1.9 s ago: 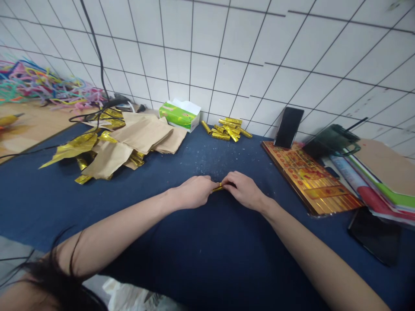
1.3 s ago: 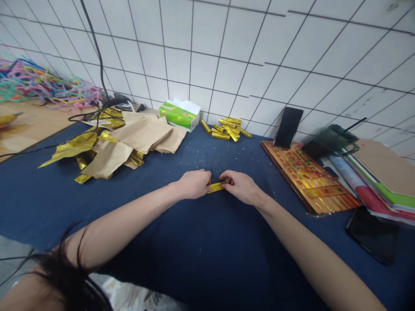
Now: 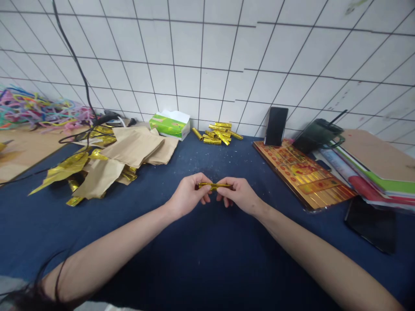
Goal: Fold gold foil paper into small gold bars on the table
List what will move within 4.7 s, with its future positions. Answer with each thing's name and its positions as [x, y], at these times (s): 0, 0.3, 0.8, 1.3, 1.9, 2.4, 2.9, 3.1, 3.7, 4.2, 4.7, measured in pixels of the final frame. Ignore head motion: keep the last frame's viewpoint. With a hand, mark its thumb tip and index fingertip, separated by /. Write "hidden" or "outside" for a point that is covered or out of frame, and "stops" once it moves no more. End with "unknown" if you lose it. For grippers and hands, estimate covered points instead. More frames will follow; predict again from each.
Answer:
left hand: [212, 186]/[211, 188] [211, 185]/[214, 184] [212, 192]/[216, 178] [213, 182]/[209, 185] [212, 182]/[208, 184] [214, 183]/[209, 182] [212, 186]/[211, 180] [212, 192]/[212, 179] [213, 181]/[212, 184] stops
right hand: [217, 189]/[215, 191] [219, 187]/[218, 190] [220, 179]/[222, 190] [220, 179]/[220, 188] [220, 182]/[218, 182] [223, 185]/[218, 182] [220, 185]/[218, 178] [221, 184]/[219, 180] [224, 184]/[222, 181] [222, 187]/[222, 184] [220, 188]/[219, 179]

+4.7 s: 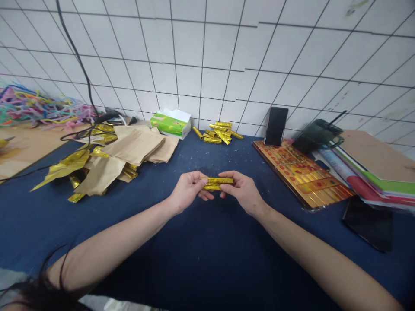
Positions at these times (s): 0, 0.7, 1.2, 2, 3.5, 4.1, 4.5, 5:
folded gold foil paper bar: [217, 183] [217, 186] [215, 184] [216, 184] [207, 183] [210, 183] [215, 183] [214, 182]
left hand: [213, 179]/[209, 183] [215, 187]/[211, 187] [213, 186]/[211, 184] [207, 186]/[212, 180] [217, 188]/[213, 184] [210, 176]/[211, 181] [210, 186]/[212, 188] [206, 183]/[211, 185]
right hand: [219, 186]/[219, 177] [220, 186]/[221, 184] [222, 186]/[220, 181] [226, 184]/[222, 181] [217, 191]/[214, 201] [218, 185]/[215, 192] [223, 178]/[221, 180] [221, 181]/[218, 179]

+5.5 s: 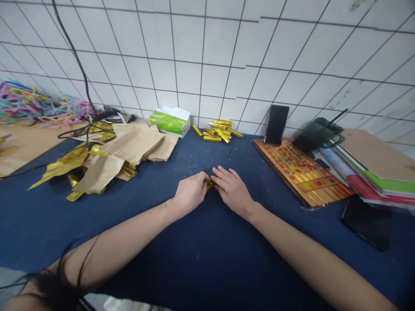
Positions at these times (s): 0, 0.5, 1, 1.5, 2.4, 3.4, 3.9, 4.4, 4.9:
left hand: [204, 183]/[208, 181] [203, 183]/[207, 183] [202, 217]/[207, 191] [203, 222]/[208, 191] [203, 222]/[210, 192] [204, 223]/[208, 193] [200, 210]/[206, 195] [202, 197]/[203, 196] [202, 186]/[204, 188]
right hand: [218, 184]/[209, 179] [210, 191]/[205, 180] [212, 194]/[207, 178] [212, 201]/[208, 184] [211, 202]/[205, 187] [217, 190]/[216, 176] [220, 186]/[214, 182] [218, 185]/[214, 186] [216, 180]/[217, 184]

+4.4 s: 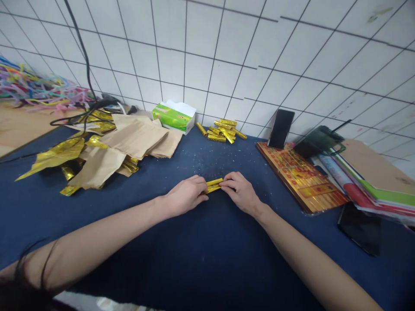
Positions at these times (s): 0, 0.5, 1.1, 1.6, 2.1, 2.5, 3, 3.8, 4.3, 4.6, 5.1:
folded gold foil paper bar: [215, 185] [214, 183] [212, 183] [212, 179] [209, 179] [209, 180] [209, 180] [209, 181] [211, 180] [211, 181] [211, 184]
left hand: [207, 197]/[207, 196] [206, 187]/[208, 189] [205, 184]/[207, 184] [203, 176]/[205, 181] [209, 180]/[208, 180] [209, 180]/[209, 178] [209, 181]/[206, 179] [208, 180]/[205, 179] [207, 179]/[204, 178] [208, 181]/[205, 180] [208, 184]/[206, 191]
right hand: [223, 186]/[218, 187] [221, 181]/[221, 184] [220, 180]/[221, 181] [217, 181]/[212, 179] [216, 182]/[211, 183] [216, 182]/[209, 180] [215, 183]/[209, 181] [215, 183]/[209, 182] [215, 184]/[210, 179] [217, 181]/[212, 183] [215, 184]/[210, 187]

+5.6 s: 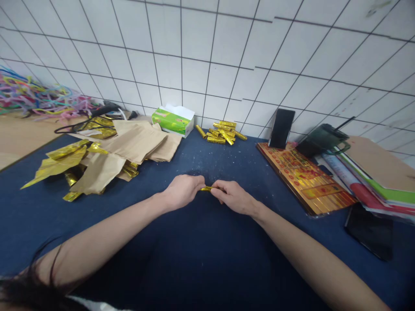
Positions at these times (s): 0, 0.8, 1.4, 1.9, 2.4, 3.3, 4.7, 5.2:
folded gold foil paper bar: [206, 188] [207, 180] [215, 166] [218, 168] [228, 168] [217, 172] [216, 167] [228, 162]
left hand: [204, 185]/[202, 193] [202, 173]/[198, 180] [230, 169]/[224, 171] [220, 157]/[216, 165] [224, 175]/[219, 180] [219, 161]/[210, 168] [214, 156]/[210, 161] [224, 167]/[216, 170]
right hand: [211, 191]/[212, 196] [214, 183]/[216, 194] [223, 172]/[221, 183] [225, 171]/[223, 183] [231, 166]/[232, 175] [222, 179]/[225, 194] [222, 176]/[224, 189] [234, 163]/[234, 174]

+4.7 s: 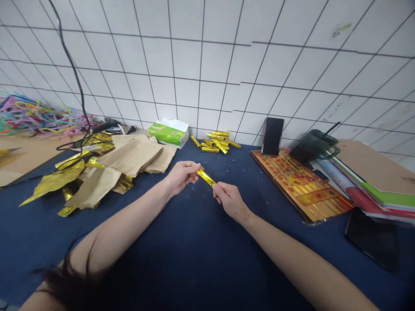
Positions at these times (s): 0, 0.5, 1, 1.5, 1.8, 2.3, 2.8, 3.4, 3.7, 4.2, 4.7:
folded gold foil paper bar: [206, 177] [218, 171] [220, 181] [210, 179] [204, 178] [218, 182] [230, 187] [215, 183] [207, 183] [207, 180] [223, 183]
left hand: [204, 166]/[201, 171] [214, 176]/[207, 180] [216, 180]/[210, 185] [207, 167]/[202, 176] [219, 181]/[209, 186] [212, 183]/[210, 191] [218, 192]/[216, 199] [211, 180]/[206, 187] [207, 169]/[202, 179] [212, 173]/[199, 181] [222, 193]/[217, 203]
right hand: [213, 185]/[215, 199] [224, 172]/[225, 182] [226, 172]/[233, 189] [215, 184]/[219, 199] [213, 186]/[218, 201] [228, 173]/[230, 189] [213, 186]/[221, 198] [222, 180]/[227, 196] [210, 192]/[218, 205] [213, 187]/[219, 201] [228, 172]/[232, 189]

